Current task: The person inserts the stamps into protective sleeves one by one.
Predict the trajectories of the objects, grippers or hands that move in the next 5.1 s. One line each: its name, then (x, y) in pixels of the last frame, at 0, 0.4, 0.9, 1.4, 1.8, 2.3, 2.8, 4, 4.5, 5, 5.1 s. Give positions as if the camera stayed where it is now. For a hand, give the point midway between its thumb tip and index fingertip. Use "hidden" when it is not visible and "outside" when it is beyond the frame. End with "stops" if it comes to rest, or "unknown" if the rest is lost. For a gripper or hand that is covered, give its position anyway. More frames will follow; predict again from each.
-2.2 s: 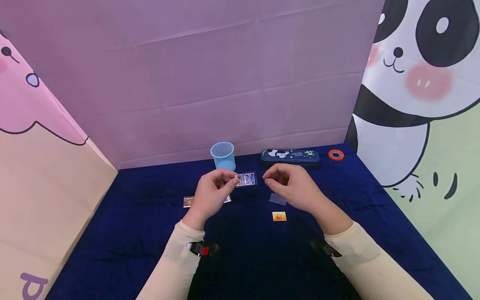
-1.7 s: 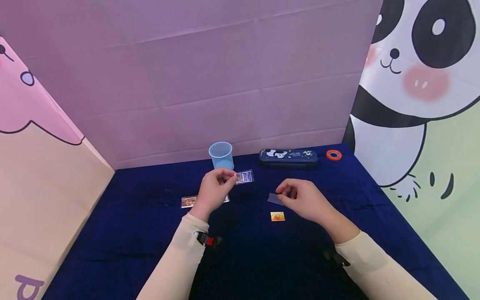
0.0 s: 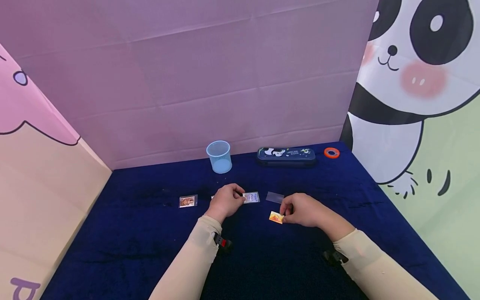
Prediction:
left hand: (254, 194) (253, 195) (253, 195) (253, 195) (253, 195) (253, 195) (253, 195) (271, 191) (280, 192) (276, 195) (276, 195)

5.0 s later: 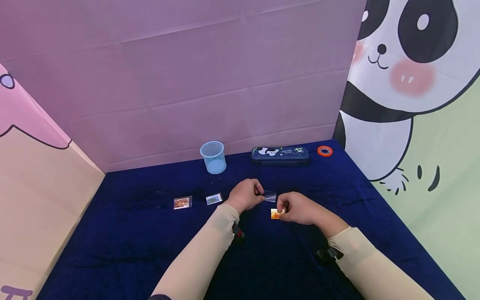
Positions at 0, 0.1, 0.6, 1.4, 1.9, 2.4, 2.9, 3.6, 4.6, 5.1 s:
yellow and orange stamp: (277, 214) (277, 214) (278, 213) (276, 201) (268, 181) (263, 174) (257, 174) (257, 171) (254, 173) (253, 174)
clear plastic stamp sleeve: (269, 197) (268, 197) (264, 191) (251, 184) (237, 175) (229, 174) (233, 173) stops
left hand: (271, 194) (270, 194) (267, 191) (254, 185) (240, 175) (231, 172) (234, 173) (237, 177) stops
right hand: (288, 213) (288, 213) (287, 211) (285, 199) (277, 179) (274, 172) (269, 170) (270, 167) (268, 170) (266, 172)

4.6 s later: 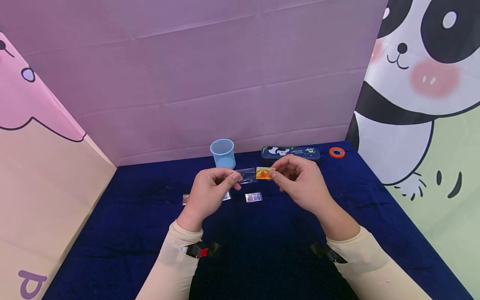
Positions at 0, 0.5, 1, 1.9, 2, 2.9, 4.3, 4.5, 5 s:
right hand: (279, 171) (277, 173) (277, 175) (274, 174) (273, 174) (274, 173) (273, 180) stops

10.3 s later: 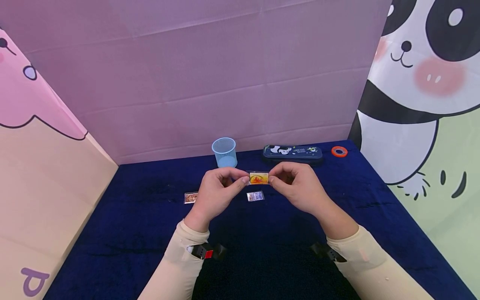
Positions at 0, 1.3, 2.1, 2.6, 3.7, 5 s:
yellow and orange stamp: (259, 178) (258, 177) (258, 179) (258, 180) (261, 179) (273, 189)
clear plastic stamp sleeve: (257, 178) (257, 177) (257, 179) (257, 180) (260, 179) (273, 189)
left hand: (257, 177) (256, 177) (257, 178) (257, 179) (262, 179) (276, 186)
right hand: (276, 178) (276, 176) (276, 180) (275, 179) (286, 166) (295, 162)

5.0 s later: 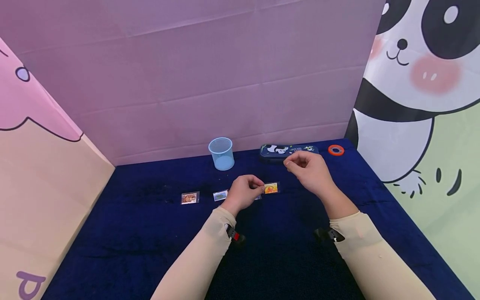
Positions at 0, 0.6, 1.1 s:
right hand: (292, 162) (296, 164) (304, 166)

